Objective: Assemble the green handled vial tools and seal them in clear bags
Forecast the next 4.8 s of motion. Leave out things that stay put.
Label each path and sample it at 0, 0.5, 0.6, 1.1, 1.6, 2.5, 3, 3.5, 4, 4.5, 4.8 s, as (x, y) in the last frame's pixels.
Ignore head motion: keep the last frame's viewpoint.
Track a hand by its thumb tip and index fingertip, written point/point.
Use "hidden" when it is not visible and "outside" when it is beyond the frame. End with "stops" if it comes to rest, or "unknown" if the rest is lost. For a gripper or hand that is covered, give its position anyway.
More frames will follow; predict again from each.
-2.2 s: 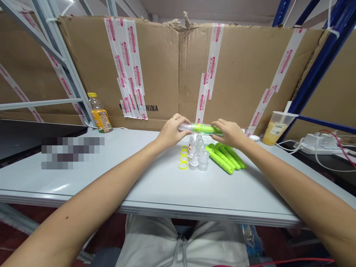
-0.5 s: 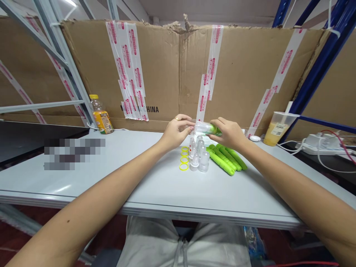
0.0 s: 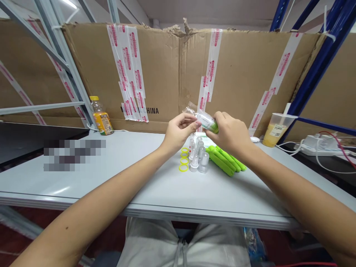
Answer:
green handled vial tool: (214, 127) (203, 160) (203, 161) (203, 162) (202, 163) (201, 164) (203, 164) (208, 162) (208, 163) stops
clear plastic bag: (209, 125) (200, 161) (201, 162) (200, 163) (199, 165) (198, 166) (201, 166) (206, 166) (207, 168) (208, 169) (205, 169)
left hand: (203, 123)/(197, 122) (203, 123)/(196, 123) (204, 126)/(198, 125) (200, 128)/(192, 119) (200, 130)/(198, 125) (201, 129)/(200, 130) (199, 130)/(198, 128) (200, 128)/(197, 126) (199, 131)/(201, 129) (196, 131)/(198, 131) (206, 131)/(193, 129)
right hand: (205, 129)/(213, 124) (204, 120)/(209, 125) (206, 123)/(210, 126) (207, 125)/(209, 129) (206, 128)/(205, 130) (208, 128)/(204, 131) (209, 128)/(205, 128) (213, 129)/(210, 129) (215, 131)/(212, 133) (215, 131)/(212, 134) (213, 129)/(211, 133)

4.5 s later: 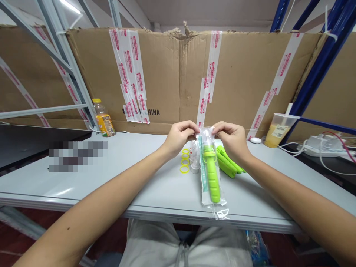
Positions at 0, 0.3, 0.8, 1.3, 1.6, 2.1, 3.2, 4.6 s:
green handled vial tool: (210, 166) (207, 166) (210, 168) (206, 171) (207, 176) (208, 178) (164, 133) (162, 135)
clear plastic bag: (209, 171) (206, 171) (209, 172) (204, 175) (204, 181) (206, 183) (164, 134) (155, 137)
left hand: (197, 132)/(199, 133) (207, 132)/(194, 131) (207, 130)/(198, 137) (212, 135)/(205, 140) (208, 134)/(205, 141) (204, 133)/(205, 138) (155, 132)/(152, 131) (169, 147)/(170, 146)
right hand: (216, 132)/(213, 136) (214, 130)/(211, 134) (205, 132)/(205, 134) (207, 135)/(206, 141) (209, 134)/(209, 141) (212, 132)/(208, 138) (219, 125)/(223, 131) (226, 147)/(231, 146)

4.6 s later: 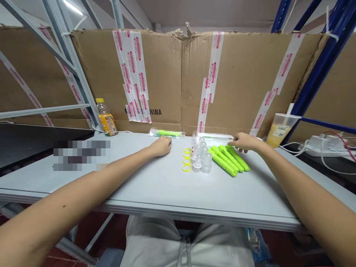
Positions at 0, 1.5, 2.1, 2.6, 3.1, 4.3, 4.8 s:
green plastic handle: (239, 158) (245, 136) (217, 141) (218, 141) (218, 143) (224, 138) (225, 137)
yellow ring: (186, 168) (184, 141) (204, 134) (207, 134) (205, 134) (212, 129) (211, 127)
left hand: (170, 146)/(172, 145) (183, 143)/(183, 138) (205, 132)/(203, 133) (206, 137)/(204, 134) (208, 136)/(201, 137) (210, 137)/(210, 135) (204, 137)/(208, 132)
right hand: (227, 146)/(233, 145) (233, 132)/(234, 124) (214, 144)/(202, 130) (213, 144)/(209, 136) (211, 145)/(206, 133) (209, 131)/(215, 127) (216, 127)/(217, 122)

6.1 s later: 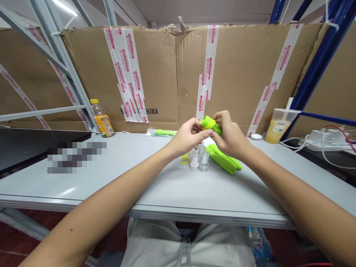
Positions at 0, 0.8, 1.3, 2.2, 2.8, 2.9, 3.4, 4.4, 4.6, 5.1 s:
green plastic handle: (218, 131) (217, 131) (217, 130) (223, 131) (218, 136) (218, 136) (229, 128) (220, 136) (219, 136) (217, 136)
yellow ring: (210, 125) (210, 127) (211, 127) (217, 127) (211, 133) (211, 133) (223, 121) (214, 131) (213, 132) (210, 132)
small vial with white base: (194, 163) (194, 163) (194, 163) (193, 154) (201, 130) (201, 130) (217, 112) (205, 127) stops
clear plastic cap: (204, 162) (204, 162) (204, 162) (204, 162) (204, 162) (204, 162) (203, 163) (192, 121) (198, 126) (197, 126)
left hand: (215, 131)/(203, 131) (211, 133)/(211, 119) (206, 130)/(203, 121) (190, 146)/(189, 143) (201, 128)/(195, 125) (204, 130)/(198, 124) (207, 157)/(208, 152) (189, 118)/(185, 116) (197, 126)/(193, 121) (198, 128)/(195, 119)
right hand: (210, 133)/(213, 123) (208, 135)/(213, 126) (207, 135)/(205, 127) (215, 133)/(213, 131) (210, 141)/(209, 133) (210, 140)/(208, 132) (220, 127)/(223, 126) (214, 138)/(212, 131) (211, 139)/(210, 128) (209, 139)/(206, 127)

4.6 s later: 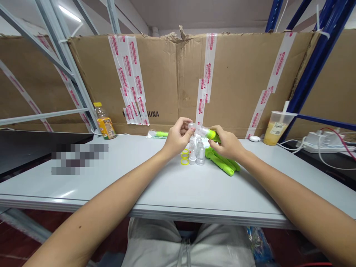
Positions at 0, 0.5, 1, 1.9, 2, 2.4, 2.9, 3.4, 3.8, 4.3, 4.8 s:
green plastic handle: (218, 138) (216, 138) (216, 138) (214, 139) (214, 139) (215, 139) (214, 140) (213, 139) (213, 140) (210, 141) (210, 141)
clear plastic cap: (197, 128) (197, 128) (197, 131) (196, 133) (197, 133) (197, 131) (196, 131) (195, 133) (195, 133) (195, 140) hidden
left hand: (196, 128)/(192, 124) (197, 130)/(195, 121) (198, 134)/(197, 129) (194, 124)/(188, 135) (197, 127)/(192, 134) (197, 127)/(194, 127) (198, 130)/(195, 130) (199, 130)/(195, 132) (200, 138)/(198, 134) (204, 146)/(200, 142) (203, 146)/(201, 138)
right hand: (210, 141)/(209, 131) (208, 141)/(206, 130) (208, 142)/(206, 131) (207, 143)/(204, 131) (208, 143)/(205, 131) (208, 142)/(203, 129) (208, 142)/(203, 130) (208, 144)/(203, 131) (209, 144)/(203, 132) (204, 146)/(206, 138) (205, 147)/(206, 136)

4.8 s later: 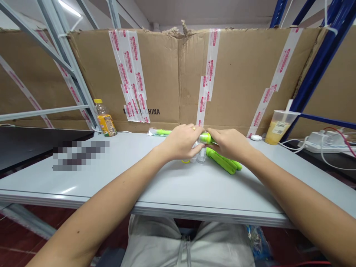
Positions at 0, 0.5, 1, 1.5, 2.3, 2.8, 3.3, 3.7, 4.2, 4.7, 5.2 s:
green plastic handle: (212, 139) (213, 139) (211, 138) (212, 138) (214, 140) (202, 121) (203, 124) (203, 125) (200, 123) (188, 124) (187, 126)
yellow ring: hidden hidden hidden hidden hidden (190, 122) (191, 125) (192, 125) (189, 124) (180, 124) (179, 125)
clear plastic bag: hidden hidden hidden hidden hidden (216, 138) (216, 138) (216, 138) (218, 137) (219, 131) (219, 131)
left hand: (204, 144)/(203, 136) (202, 138)/(202, 136) (204, 142)/(202, 136) (204, 142)/(205, 135) (204, 141)/(205, 136) (184, 129)/(187, 121) (185, 131)/(189, 123) (185, 131)/(189, 124) (183, 131)/(187, 123) (173, 127)/(178, 121) (174, 128)/(177, 123)
right hand: (206, 145)/(208, 134) (204, 145)/(213, 144) (207, 143)/(208, 134) (206, 145)/(209, 137) (205, 149)/(211, 146) (226, 135)/(224, 132) (228, 149)/(225, 140) (228, 149)/(226, 140) (231, 141)/(228, 135) (233, 135)/(232, 129) (232, 134)/(231, 129)

